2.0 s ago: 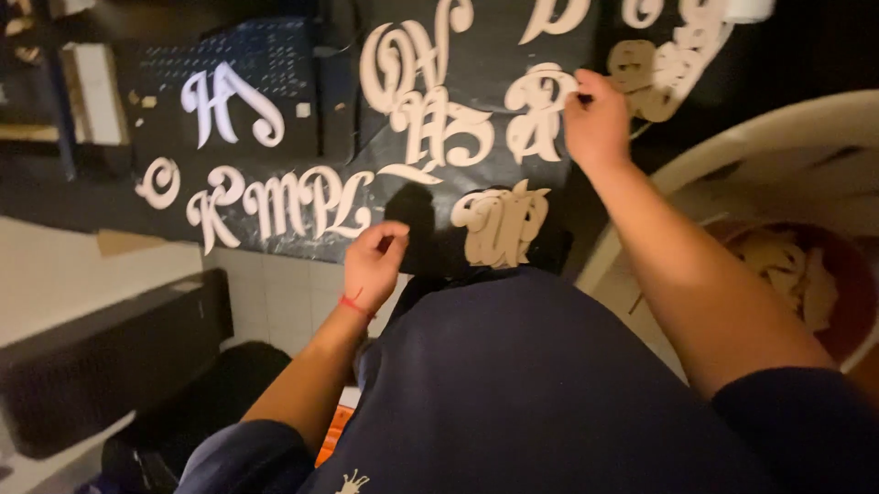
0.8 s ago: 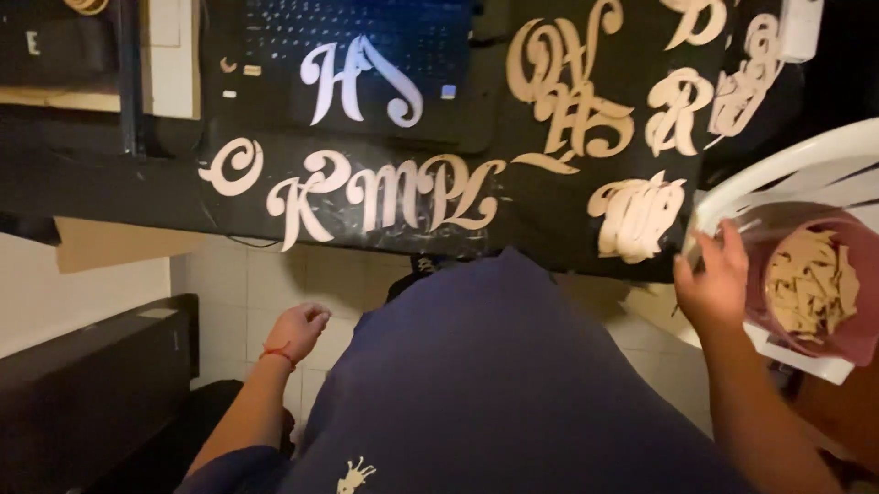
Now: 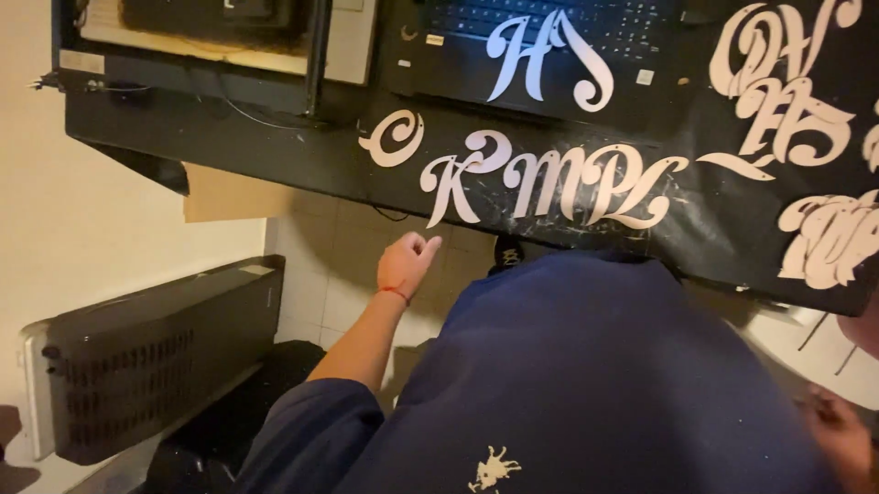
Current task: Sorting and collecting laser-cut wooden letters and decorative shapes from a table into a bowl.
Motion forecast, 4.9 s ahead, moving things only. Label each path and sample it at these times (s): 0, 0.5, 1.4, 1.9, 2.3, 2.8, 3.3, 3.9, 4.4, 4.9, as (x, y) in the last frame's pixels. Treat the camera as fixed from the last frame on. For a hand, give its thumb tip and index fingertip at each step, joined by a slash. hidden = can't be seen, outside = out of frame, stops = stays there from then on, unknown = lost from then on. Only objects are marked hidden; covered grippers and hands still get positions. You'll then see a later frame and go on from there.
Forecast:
wooden script letter N: (769, 119) (769, 119) (769, 119) (769, 119) (769, 119) (798, 115) (704, 204) (698, 188) stops
wavy wooden strip with hole: (820, 110) (820, 110) (820, 110) (820, 110) (820, 110) (820, 110) (820, 110) (820, 110) (870, 124) (824, 237)
left hand: (436, 241)/(421, 257) (431, 218)/(436, 221) (443, 266)/(432, 271) (652, 210)/(629, 208) (736, 167)/(732, 150) (823, 145)/(776, 148) (722, 224)/(694, 225) (847, 119)/(853, 93) (850, 147)/(835, 133) (819, 254)/(802, 249)

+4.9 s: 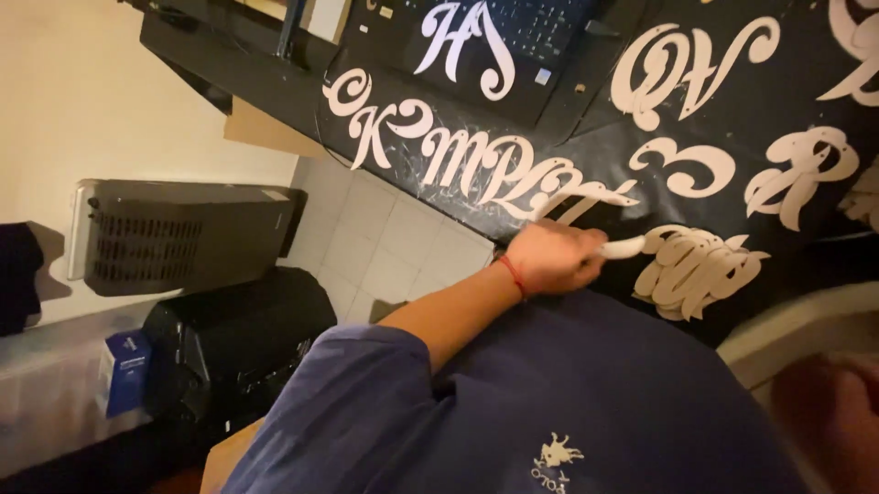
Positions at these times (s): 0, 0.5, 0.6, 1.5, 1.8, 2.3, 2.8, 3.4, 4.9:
wavy wooden strip with hole: (621, 248) (629, 259) (603, 249) (493, 198) (493, 172) (424, 105) (433, 108) (449, 132) (455, 194)
curled wooden piece with hole: (411, 118) (411, 118) (411, 118) (417, 118) (413, 124) (406, 149) (401, 146) (418, 153) (404, 223)
left hand: (601, 258)/(591, 251) (608, 260)/(609, 247) (581, 254)/(581, 238) (412, 129)/(404, 107) (404, 125)/(408, 111) (390, 139)/(407, 126) (383, 130)/(405, 121) (383, 159)/(412, 128) (388, 218)/(428, 213)

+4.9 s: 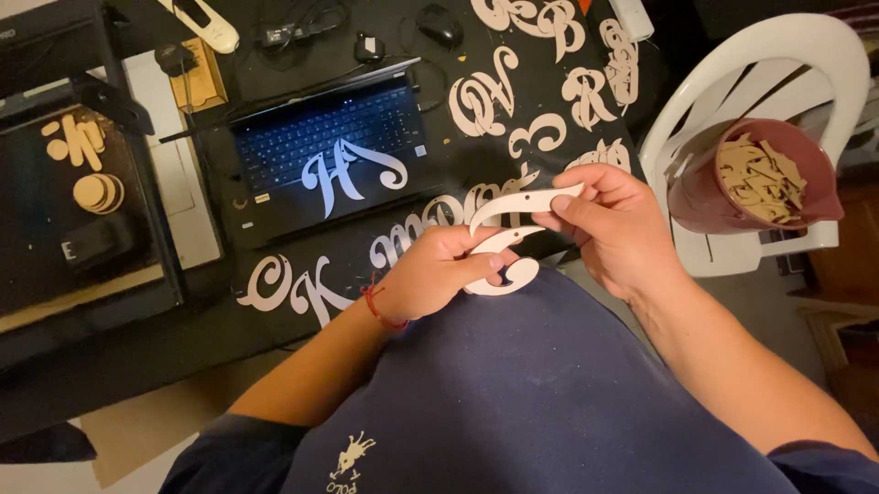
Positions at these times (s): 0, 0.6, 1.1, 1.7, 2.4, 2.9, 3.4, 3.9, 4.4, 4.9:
wavy wooden strip with hole: (523, 202) (535, 218) (532, 227) (538, 223) (556, 193) (580, 171) (605, 126) (640, 81) (647, 85) (655, 83)
curled wooden piece with hole: (501, 262) (512, 263) (509, 270) (511, 273) (526, 237) (554, 222) (606, 166) (647, 124) (649, 128) (654, 133)
left hand: (497, 263)/(509, 239) (512, 256)/(514, 269) (508, 261)/(511, 267) (509, 269)/(518, 249) (528, 228)/(536, 220) (562, 210)/(562, 194) (608, 153)/(604, 144) (649, 128)/(637, 115) (647, 133)/(636, 121) (654, 136)/(637, 125)
right hand: (553, 201)/(559, 183) (559, 223)/(568, 198) (561, 233)/(568, 210) (568, 226)/(577, 215) (583, 201)/(595, 182) (605, 181)/(618, 155) (635, 125)/(644, 107) (669, 73)/(671, 58) (676, 69)/(674, 61) (694, 70)/(680, 62)

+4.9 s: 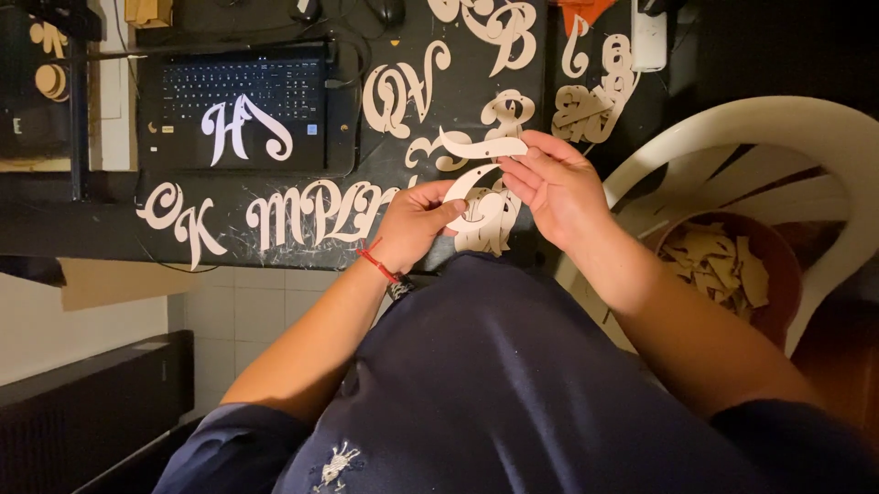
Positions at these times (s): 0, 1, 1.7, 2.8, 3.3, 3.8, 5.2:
wavy wooden strip with hole: (485, 148) (488, 165) (483, 166) (478, 172) (480, 165) (483, 159) (477, 154)
left hand: (465, 204)/(466, 185) (466, 208)/(468, 191) (470, 217)/(474, 196) (464, 213)/(455, 174) (466, 210)/(457, 169) (469, 203)/(461, 164) (464, 195)/(457, 154)
right hand: (528, 149)/(524, 133) (532, 153)/(530, 139) (538, 162)/(520, 168) (532, 164)/(512, 163) (534, 155)/(514, 153) (537, 150)/(519, 147) (530, 144)/(511, 139)

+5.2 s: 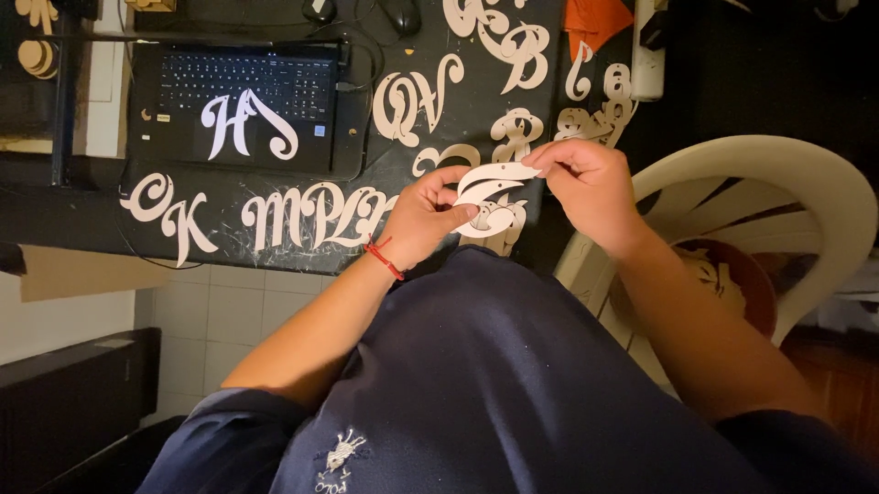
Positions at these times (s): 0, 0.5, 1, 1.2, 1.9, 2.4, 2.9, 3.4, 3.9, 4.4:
wavy wooden strip with hole: (499, 172) (497, 170) (499, 165) (504, 163) (501, 163) (497, 163) (495, 166) (495, 164) (499, 163) (522, 206)
curled wooden piece with hole: (485, 210) (485, 210) (480, 204) (480, 201) (487, 201) (485, 208) (484, 208) (484, 209) (486, 209) (472, 235)
left hand: (483, 211)/(476, 170) (477, 210)/(471, 170) (469, 201)/(466, 142) (470, 200)/(466, 139) (477, 202)/(464, 147) (476, 212)/(459, 149) (475, 213)/(458, 151) (475, 213)/(459, 152) (474, 212)/(458, 152) (457, 240)/(457, 230)
right hand: (552, 166)/(534, 160) (551, 165)/(532, 158) (559, 162)/(538, 160) (560, 161)/(542, 160) (557, 161)/(539, 164) (558, 155)/(535, 158) (554, 159)/(534, 164) (554, 156)/(534, 161) (554, 157)/(538, 158) (552, 214)/(551, 205)

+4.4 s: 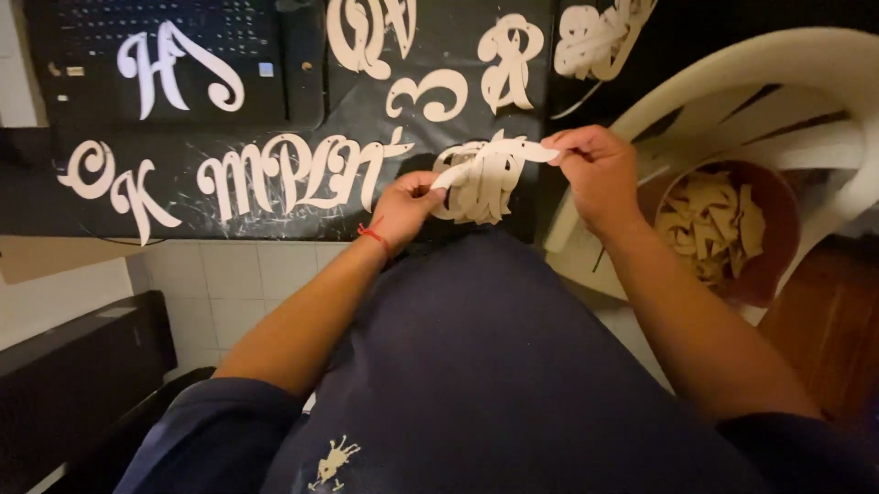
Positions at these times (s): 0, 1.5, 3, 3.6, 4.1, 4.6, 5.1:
wavy wooden strip with hole: (519, 150) (485, 159) stops
curled wooden piece with hole: (463, 185) (477, 194) stops
left hand: (446, 192)/(445, 180) (454, 207)/(447, 195) (456, 206)/(444, 194) (457, 203)/(445, 195) (456, 203)/(446, 197) (459, 204)/(450, 197) (453, 199)/(447, 191)
right hand: (556, 157)/(554, 147) (523, 157)/(509, 150) (526, 157)/(518, 152) (526, 158)/(520, 150) (526, 159)/(522, 152) (528, 160)/(522, 153) (534, 162)/(529, 155)

